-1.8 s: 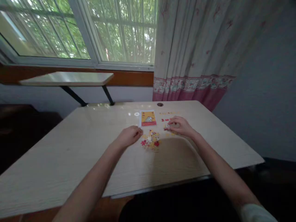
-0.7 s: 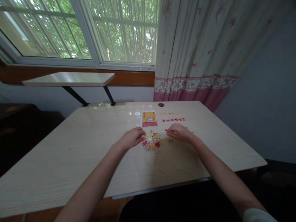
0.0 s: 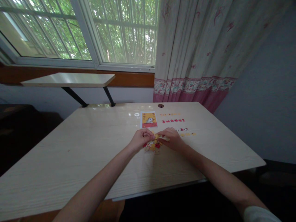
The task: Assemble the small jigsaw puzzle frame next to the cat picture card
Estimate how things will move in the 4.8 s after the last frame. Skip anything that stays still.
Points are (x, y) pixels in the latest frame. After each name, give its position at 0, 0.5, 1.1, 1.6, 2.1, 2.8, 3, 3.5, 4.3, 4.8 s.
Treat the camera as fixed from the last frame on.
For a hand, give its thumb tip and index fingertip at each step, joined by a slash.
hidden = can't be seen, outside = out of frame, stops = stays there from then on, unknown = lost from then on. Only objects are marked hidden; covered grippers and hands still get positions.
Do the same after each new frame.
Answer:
plain yellow puzzle piece: (156, 136) (162, 130) (172, 122) (182, 114) stops
yellow puzzle piece with dark spot: hidden hidden hidden hidden hidden hidden (153, 138) (157, 137) (176, 121) (175, 123)
left hand: (156, 138)/(152, 137) (150, 134)/(150, 135) (144, 135)/(144, 136) (143, 134)/(143, 136) (143, 135)/(142, 136) (151, 141)/(150, 140) (150, 139)/(151, 139) (153, 139)/(155, 139) (144, 135)/(145, 135) (145, 135)/(146, 136)
right hand: (157, 140)/(157, 136) (164, 132)/(162, 128) (174, 124)/(172, 119) (184, 115)/(183, 113) (184, 115)/(183, 114) (158, 141)/(156, 138) (157, 141)/(156, 139) (157, 141)/(156, 139) (177, 123)/(175, 120) (176, 124)/(174, 121)

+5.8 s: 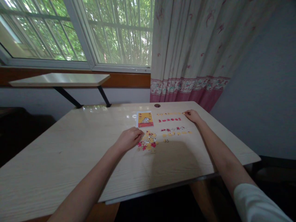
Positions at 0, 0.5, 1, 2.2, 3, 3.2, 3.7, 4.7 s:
yellow puzzle piece: hidden hidden hidden (151, 136) (152, 134) (156, 127) (168, 117) (173, 139)
left hand: (141, 135)/(142, 136) (142, 135)/(142, 136) (148, 138)/(147, 138) (150, 140)/(151, 141) (149, 134)/(149, 136) (147, 131)/(148, 132) (140, 132)/(140, 133) (141, 133)/(141, 134)
right hand: (185, 114)/(184, 114) (177, 114)/(176, 112) (155, 137)/(152, 131) (152, 139)/(152, 138) (153, 137)/(152, 133) (158, 130)/(157, 126) (168, 119)/(167, 116) (175, 141)/(174, 139)

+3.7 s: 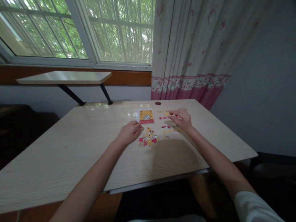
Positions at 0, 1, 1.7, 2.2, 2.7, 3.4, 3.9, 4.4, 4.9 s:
yellow puzzle piece: (168, 114) (173, 135) stops
yellow puzzle piece with red patch: hidden hidden hidden (149, 131) (150, 127) (162, 117) (162, 118) (159, 114) (159, 114)
left hand: (141, 128)/(141, 129) (142, 130)/(142, 131) (148, 131)/(150, 128) (147, 131)/(147, 131) (150, 129)/(147, 129) (140, 129)/(141, 130) stops
right hand: (168, 116)/(167, 113) (175, 138)/(174, 135) (168, 131)/(168, 131) (154, 132)/(153, 132) (152, 130)/(151, 126) (165, 119)/(164, 117) (165, 119)/(163, 116) (161, 115)/(161, 114) (161, 115)/(160, 115)

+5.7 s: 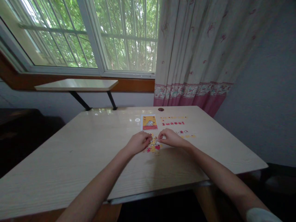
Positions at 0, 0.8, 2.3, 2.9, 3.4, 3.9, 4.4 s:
yellow puzzle piece with dark markings: hidden (155, 137) (164, 124) (164, 123) (167, 120) stops
left hand: (150, 139)/(151, 140) (154, 137)/(154, 139) (144, 135)/(146, 136) stops
right hand: (159, 141)/(159, 140) (156, 138)/(157, 138) (166, 128)/(164, 123) (167, 126)/(165, 122) (167, 121)/(167, 120) (168, 122)/(167, 120) (159, 135)/(157, 134)

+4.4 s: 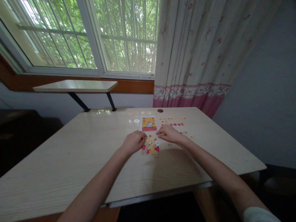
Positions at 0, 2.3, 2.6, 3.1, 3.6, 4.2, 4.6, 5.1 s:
yellow and red puzzle piece: hidden (153, 133) (161, 125) (163, 124) (166, 121) (168, 119) (170, 122) (170, 122)
left hand: (145, 138)/(146, 140) (153, 135)/(152, 137) (146, 136)/(148, 135) (141, 138)/(143, 137) (143, 138)/(143, 138) (142, 139)/(142, 139) (144, 136)/(143, 137) (149, 134)/(149, 133)
right hand: (158, 136)/(157, 135) (154, 136)/(153, 131) (162, 128)/(160, 124) (163, 127)/(162, 123) (167, 124)/(166, 120) (169, 119)/(169, 117) (171, 122)/(171, 121) (162, 129)/(161, 127)

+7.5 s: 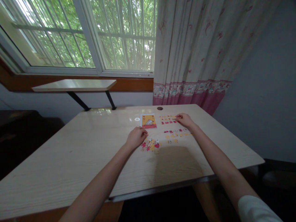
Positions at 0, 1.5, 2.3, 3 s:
yellow puzzle piece with red tip: (148, 134) (154, 135) (163, 124) (165, 122)
left hand: (147, 134)/(147, 135) (154, 135)/(152, 131) (148, 131)/(148, 130) (145, 135)/(148, 136)
right hand: (176, 118)/(176, 118) (155, 138)/(155, 134) (164, 126)/(162, 122) (167, 124)/(166, 121)

